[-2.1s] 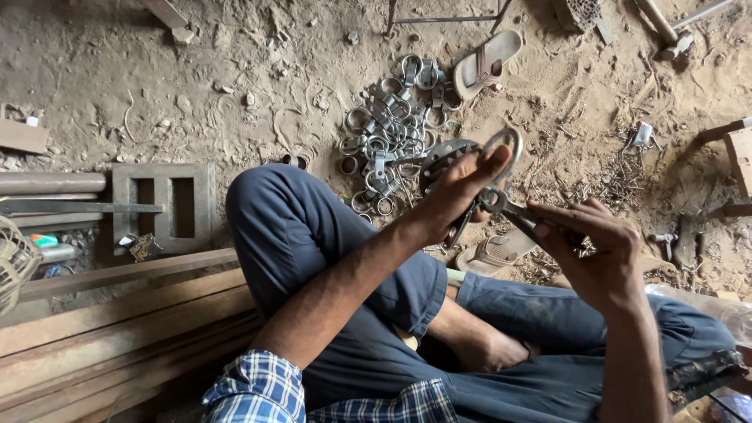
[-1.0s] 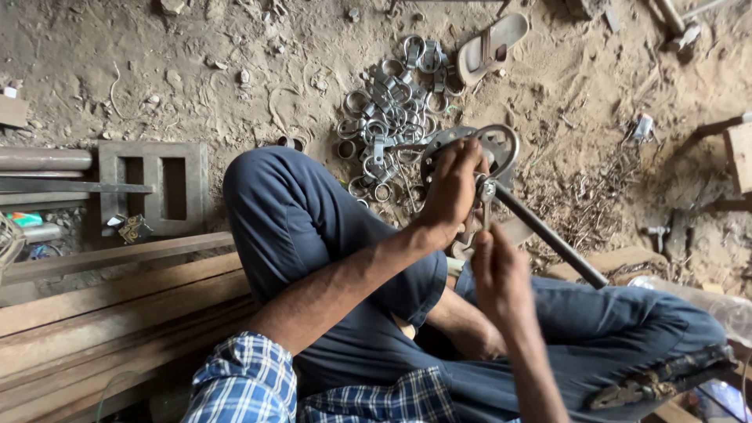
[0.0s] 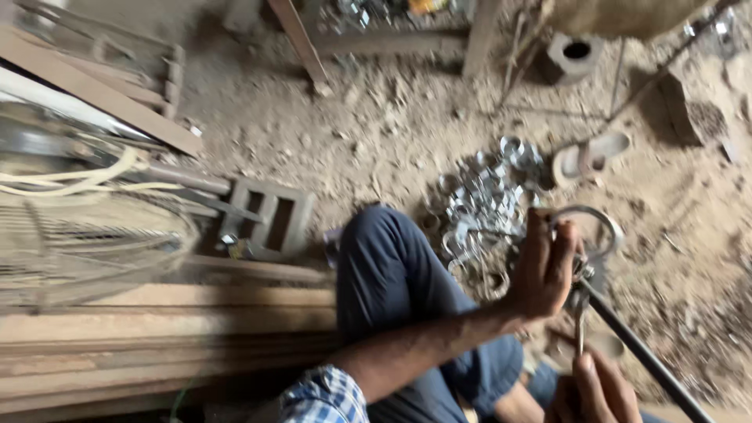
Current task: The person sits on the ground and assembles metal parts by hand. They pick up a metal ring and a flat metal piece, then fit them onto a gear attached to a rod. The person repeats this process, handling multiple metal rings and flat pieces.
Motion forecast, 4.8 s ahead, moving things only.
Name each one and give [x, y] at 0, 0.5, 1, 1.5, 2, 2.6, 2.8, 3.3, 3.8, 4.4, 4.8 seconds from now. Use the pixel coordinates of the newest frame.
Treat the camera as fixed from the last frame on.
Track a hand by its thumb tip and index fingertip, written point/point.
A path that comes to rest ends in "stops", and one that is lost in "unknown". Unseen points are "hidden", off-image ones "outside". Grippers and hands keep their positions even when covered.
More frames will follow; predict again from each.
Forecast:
metal ring clamp with bolted flat piece: [584, 247] [581, 230] [603, 258] [592, 261] [597, 249] [583, 261] [589, 257] [595, 258] [603, 260] [608, 263] [571, 245]
small open-ended wrench: [579, 327] [626, 315] [644, 297] [615, 292] [617, 293] [587, 302] [585, 304] [581, 307] [584, 317] [581, 328] [564, 325]
left hand: [565, 234]/[566, 233] [576, 222]/[580, 226] [601, 250]/[611, 229] [589, 230]/[607, 242] [585, 228]/[600, 238] [566, 242]/[581, 262] [565, 234]/[580, 250] [572, 233]/[586, 236] [584, 238]/[581, 249] [587, 246]/[585, 247] [558, 218]/[576, 231]
right hand: [602, 330]/[576, 316] [662, 352]/[656, 328] [662, 312]/[652, 287] [632, 312]/[618, 278] [614, 303]/[631, 284] [584, 316]/[598, 283] [579, 315]/[598, 283] [581, 322]/[606, 295] [579, 334]/[597, 308] [585, 339]/[587, 308] [571, 349]/[571, 311]

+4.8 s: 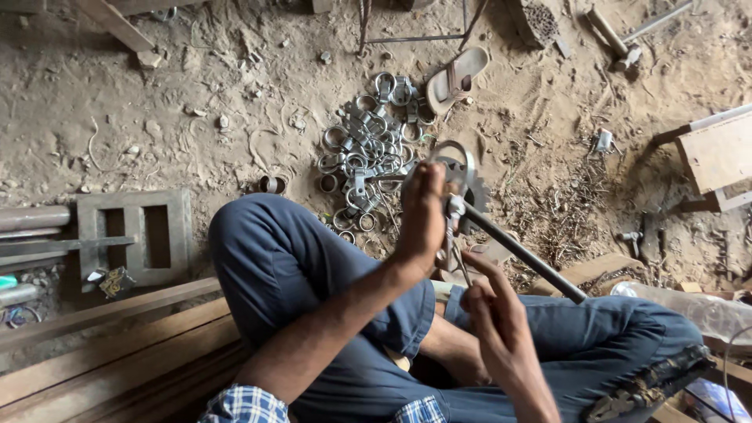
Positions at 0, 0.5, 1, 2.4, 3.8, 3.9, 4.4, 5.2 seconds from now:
metal ring clamp with bolted flat piece: [452, 188] [465, 204] [473, 206] [476, 198] [475, 200] [473, 198] [471, 195] [470, 189]
small open-ended wrench: [464, 270] [515, 238] [506, 234] hidden [490, 232] [488, 230] [491, 232] [485, 230]
left hand: [434, 165]/[454, 172] [463, 187]/[465, 204] [465, 191]/[479, 199] [457, 190]/[462, 188] [466, 184]/[477, 196] [462, 182]/[476, 196] [456, 180]/[466, 193] [449, 171]/[462, 189]
right hand: [475, 291]/[467, 254] [532, 258]/[521, 236] [518, 250]/[505, 228] [468, 261]/[487, 235] [484, 239]/[480, 221] [483, 237]/[482, 221] [483, 235]/[480, 231] [477, 234]/[477, 230]

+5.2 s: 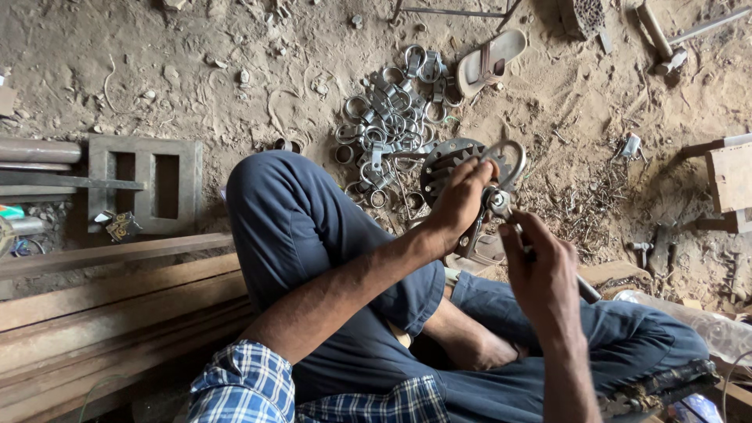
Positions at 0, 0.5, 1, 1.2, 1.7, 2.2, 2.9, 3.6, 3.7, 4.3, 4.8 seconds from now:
metal ring clamp with bolted flat piece: [501, 181] [501, 162] [497, 164] [507, 166] [504, 180] [494, 143] [381, 119] hidden hidden hidden hidden
small open-ended wrench: [512, 223] [505, 212] [502, 212] [506, 216] [506, 230] [498, 269] [517, 285] [465, 304] [452, 303] stops
left hand: [482, 160]/[493, 179] [484, 150]/[490, 163] [484, 153]/[486, 168] [495, 161]/[490, 159] [500, 167]/[493, 164] [508, 164]/[476, 138] [409, 126]/[382, 118] [415, 102]/[401, 82] [417, 115]/[414, 105] [447, 137]/[450, 127] [453, 142]/[456, 134]
right hand: [504, 227]/[504, 223] [511, 222]/[512, 212] [504, 227]/[509, 226] [506, 230]/[511, 235] [508, 249]/[514, 244] [496, 286]/[491, 273] [517, 295]/[509, 284] [472, 326]/[462, 303] [461, 325]/[457, 301] [453, 338]/[460, 312] [453, 330]/[451, 302]

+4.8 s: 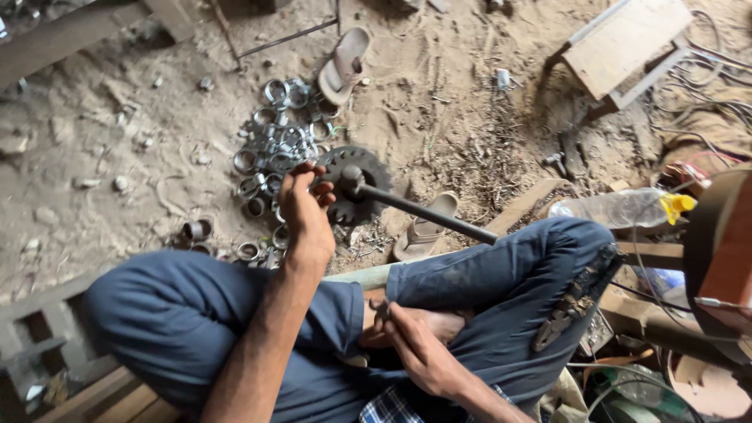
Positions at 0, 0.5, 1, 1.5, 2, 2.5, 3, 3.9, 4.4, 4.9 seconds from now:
small open-ended wrench: [383, 311] hidden hidden hidden hidden [387, 377] [398, 356] [390, 353] [393, 344] [392, 343]
left hand: [308, 173]/[309, 165] [308, 176]/[311, 168] [310, 177]/[313, 170] [311, 180]/[314, 175] [317, 179]/[321, 171] [318, 174]/[320, 167] [321, 173]/[328, 165] [326, 171]/[331, 164] stops
right hand: [391, 337]/[382, 310] [383, 362]/[378, 349] [382, 368]/[375, 360] [387, 358]/[373, 347] [387, 363]/[367, 346] [398, 382]/[371, 357] [413, 377]/[378, 352] [406, 367]/[380, 334] [409, 360]/[390, 329] [407, 358]/[390, 328]

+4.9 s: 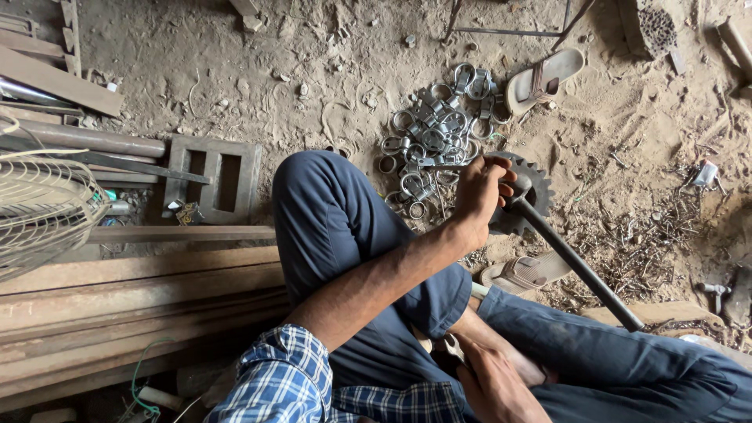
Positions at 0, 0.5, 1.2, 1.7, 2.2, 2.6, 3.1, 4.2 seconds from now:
small open-ended wrench: [455, 351] [454, 348] [450, 349] [457, 338] [459, 338] [492, 360] [482, 357] [482, 338]
right hand: [462, 373]/[460, 338] [461, 371]/[459, 336] [460, 370]/[458, 340] [463, 360]/[464, 335] [440, 356]/[438, 335] [514, 347]/[523, 353] [493, 347]/[496, 336] [462, 333]/[443, 301]

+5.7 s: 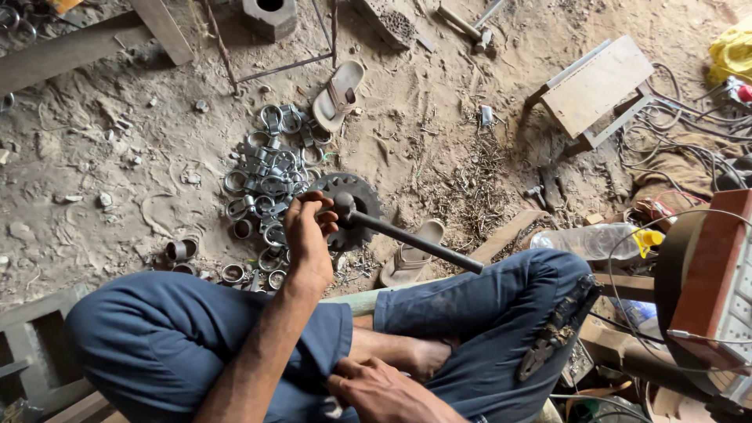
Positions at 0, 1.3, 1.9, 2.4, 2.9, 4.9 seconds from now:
small open-ended wrench: [335, 409] [319, 406] [316, 403] [317, 403] [317, 403] hidden
left hand: [316, 204]/[321, 195] [315, 204]/[321, 196] [314, 204]/[320, 196] [315, 205]/[320, 196] [315, 207]/[321, 197] [324, 210]/[328, 211]
right hand: [351, 400]/[346, 394] [327, 399]/[331, 391] [329, 394]/[323, 387] [336, 394]/[324, 387] [333, 395]/[324, 389] outside

